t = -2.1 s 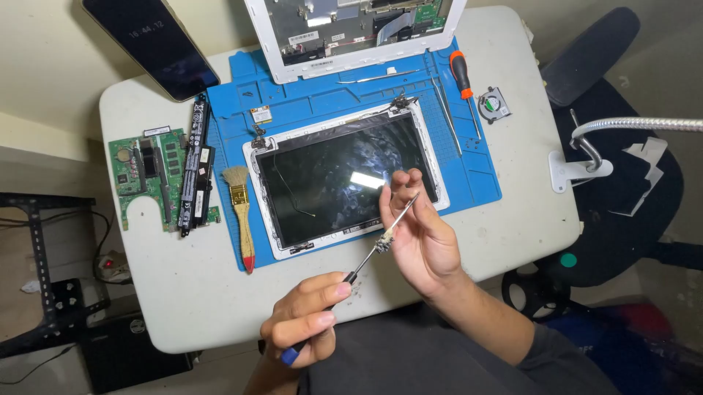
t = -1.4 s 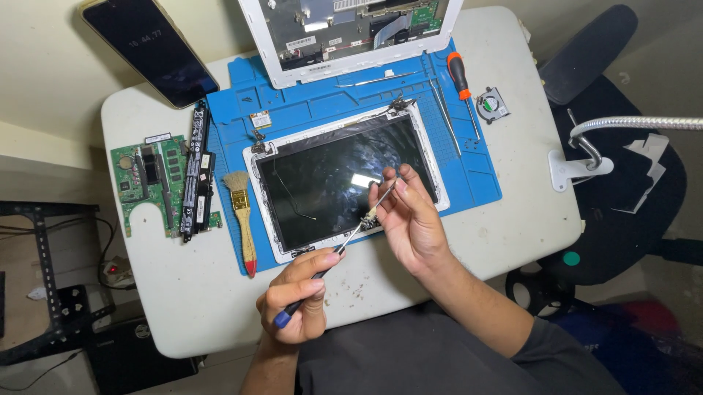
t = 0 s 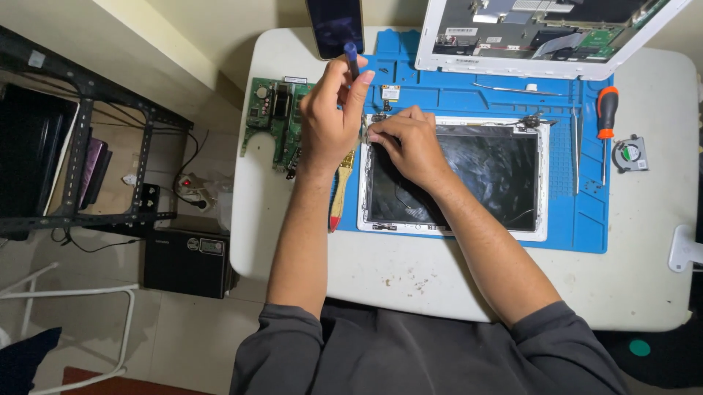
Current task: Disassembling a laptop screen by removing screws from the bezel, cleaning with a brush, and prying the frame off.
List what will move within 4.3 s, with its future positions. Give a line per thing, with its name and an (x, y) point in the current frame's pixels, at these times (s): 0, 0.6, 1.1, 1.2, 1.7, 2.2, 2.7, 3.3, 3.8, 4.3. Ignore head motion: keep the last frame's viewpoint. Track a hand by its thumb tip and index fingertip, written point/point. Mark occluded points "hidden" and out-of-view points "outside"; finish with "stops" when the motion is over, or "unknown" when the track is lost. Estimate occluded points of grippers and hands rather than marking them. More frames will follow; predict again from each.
black precision screwdriver with blue cap: (355, 72) (357, 74) (360, 77) (362, 78) (372, 98) (376, 98) (369, 109) (373, 114) hidden hidden
left hand: (365, 74)/(363, 69) (367, 80)/(364, 75) (371, 83)/(368, 82) (372, 84)/(370, 80) (375, 105)/(370, 73) (388, 108)/(381, 75) (387, 111)/(376, 90) (391, 112)/(383, 91) (389, 102)/(384, 87) (382, 106)/(375, 91)
right hand: (369, 137)/(368, 137) (370, 137)/(370, 138) (371, 138)/(371, 137) (371, 137)/(371, 137) (382, 125)/(379, 116) (373, 114)/(385, 125) (360, 119)/(372, 114) (364, 117)/(378, 114) (363, 108)/(380, 108) (367, 117)/(360, 116)

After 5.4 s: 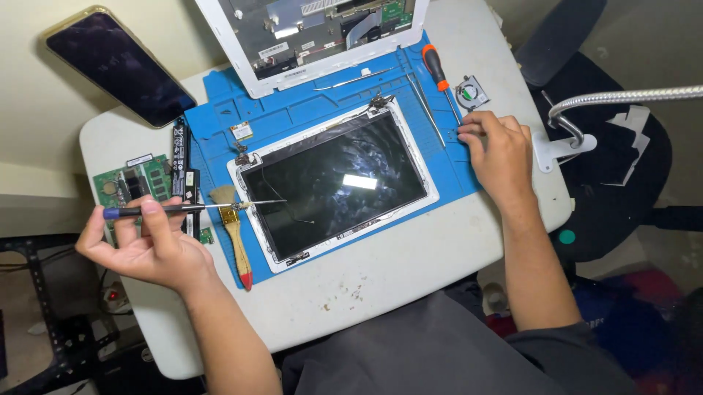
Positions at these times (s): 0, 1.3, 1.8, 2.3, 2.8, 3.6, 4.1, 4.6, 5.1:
black precision screwdriver with blue cap: (198, 207) (193, 210) (225, 225) (235, 265) (242, 272) (253, 277) (218, 277) (192, 273) (204, 267)
left hand: (143, 201)/(107, 216) (145, 206)/(106, 221) (166, 225)/(114, 236) (173, 282)/(100, 304) (187, 294)/(108, 320) (212, 304)/(128, 342) (202, 292)/(114, 325) (192, 269)/(145, 273) (215, 258)/(184, 254)
right hand: (463, 134)/(465, 123) (458, 136)/(462, 130) (384, 190)/(390, 176) (363, 212)/(384, 194) (361, 230)/(385, 206) (361, 228)/(390, 204) (313, 235)/(331, 203) (268, 221)/(265, 214) (260, 258)/(254, 256)

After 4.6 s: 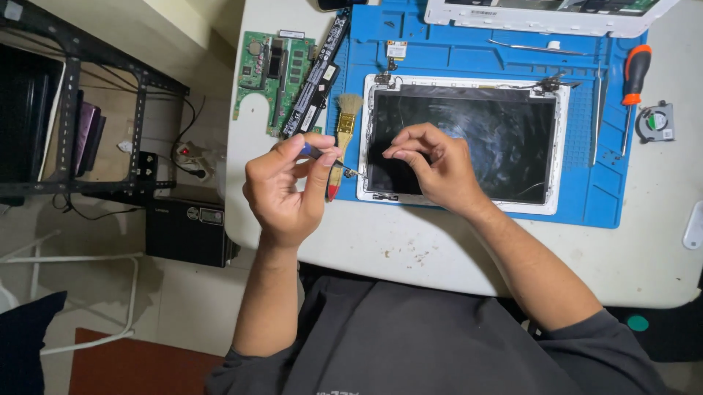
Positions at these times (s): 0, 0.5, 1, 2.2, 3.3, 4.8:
black precision screwdriver with blue cap: (330, 159) (343, 159) (348, 161) hidden hidden hidden
left hand: (329, 157)/(296, 138) (354, 157)/(337, 138) (361, 161)/(347, 141) (375, 179)/(382, 175) (377, 180)/(385, 172) (373, 180)/(374, 168)
right hand: (393, 151)/(394, 143) (365, 181)/(361, 176) (365, 181)/(364, 164) (356, 178)/(381, 182) (370, 177)/(371, 184) (369, 185)/(375, 153)

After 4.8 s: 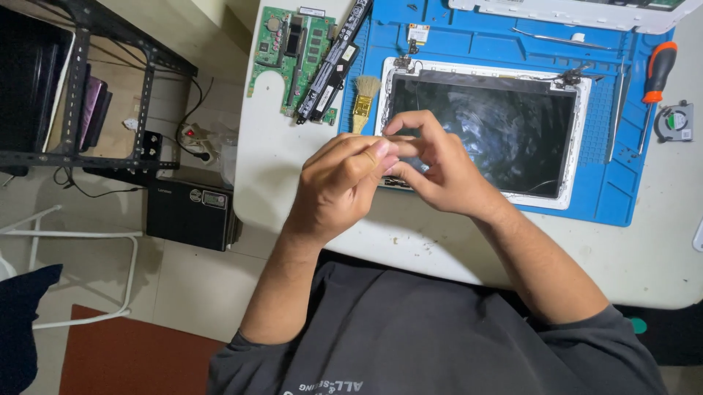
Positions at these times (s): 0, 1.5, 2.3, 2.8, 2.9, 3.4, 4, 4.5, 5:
black precision screwdriver with blue cap: hidden hidden hidden (382, 138) (390, 138) (390, 146) (387, 154) (396, 144) (442, 170)
left hand: (391, 159)/(396, 144) (388, 158)/(399, 147) (392, 160)/(392, 145) (348, 112)/(316, 100) (359, 114)/(324, 96) (361, 121)/(326, 101) (362, 131)/(327, 109) (359, 123)/(321, 106) (394, 164)/(352, 155)
right hand: (385, 166)/(393, 133) (383, 161)/(403, 135) (389, 181)/(428, 146) (654, 174)/(651, 173) (661, 171)/(675, 164) (621, 158)/(633, 153) (620, 164)/(627, 155) (600, 171)/(617, 166) (534, 180)/(547, 178)

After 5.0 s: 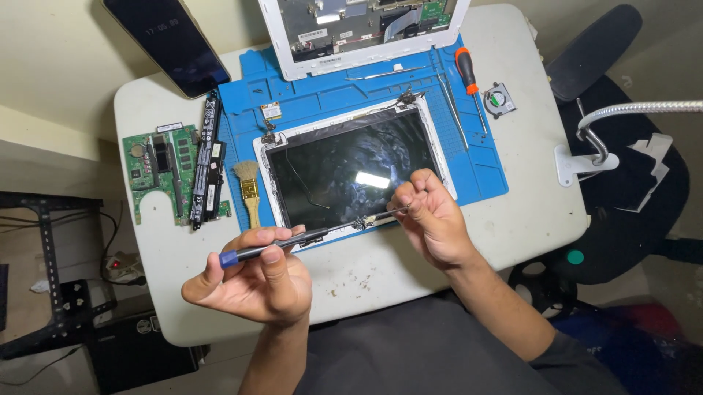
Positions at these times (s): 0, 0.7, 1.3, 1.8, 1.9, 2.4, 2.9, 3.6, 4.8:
black precision screwdriver with blue cap: (311, 236) (318, 231) (335, 219) (344, 191) (360, 172) (449, 73) (445, 69) (445, 69) (458, 66)
left hand: (268, 250)/(219, 264) (278, 249)/(217, 261) (299, 228)/(250, 228) (315, 196)/(268, 189) (359, 171)/(331, 156) (466, 65)/(473, 31) (462, 65)/(467, 35) (459, 66)/(463, 35) (453, 75)/(475, 50)
right hand: (407, 199)/(418, 191) (403, 197)/(424, 188) (381, 220)/(398, 185) (405, 190)/(418, 164) (418, 170)/(426, 147) (434, 112)/(453, 88) (429, 108)/(451, 92) (427, 109)/(450, 93) (443, 89)/(438, 83)

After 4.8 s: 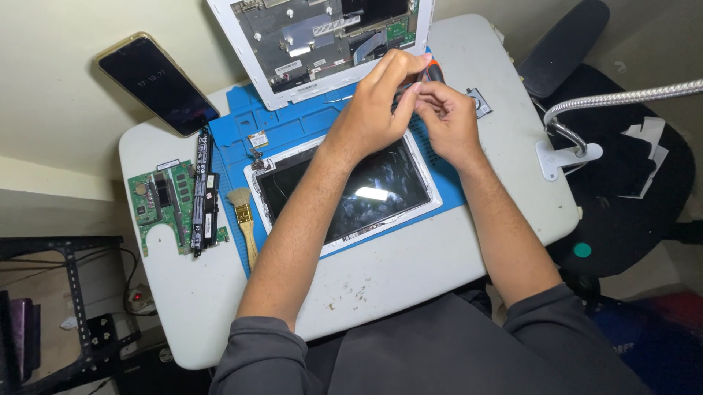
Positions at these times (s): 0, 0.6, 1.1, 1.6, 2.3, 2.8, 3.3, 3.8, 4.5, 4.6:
black precision screwdriver with blue cap: (415, 77) (416, 77) hidden hidden hidden hidden hidden (333, 133) (339, 168) (339, 167)
left hand: (413, 86)/(428, 60) (413, 88)/(428, 68) (412, 83)/(416, 75) (415, 84)/(422, 74) (434, 80)/(425, 71) (424, 78)/(422, 70) (420, 81)/(413, 79) (344, 131)/(313, 112) (328, 156)/(297, 143) (327, 157)/(295, 143)
right hand: (412, 98)/(406, 94) (417, 98)/(427, 83) (411, 97)/(425, 77) (412, 97)/(431, 72) (423, 90)/(449, 81) (417, 96)/(439, 70) (416, 92)/(440, 83) (458, 137)/(471, 119) (454, 137)/(463, 128) (454, 137)/(461, 129)

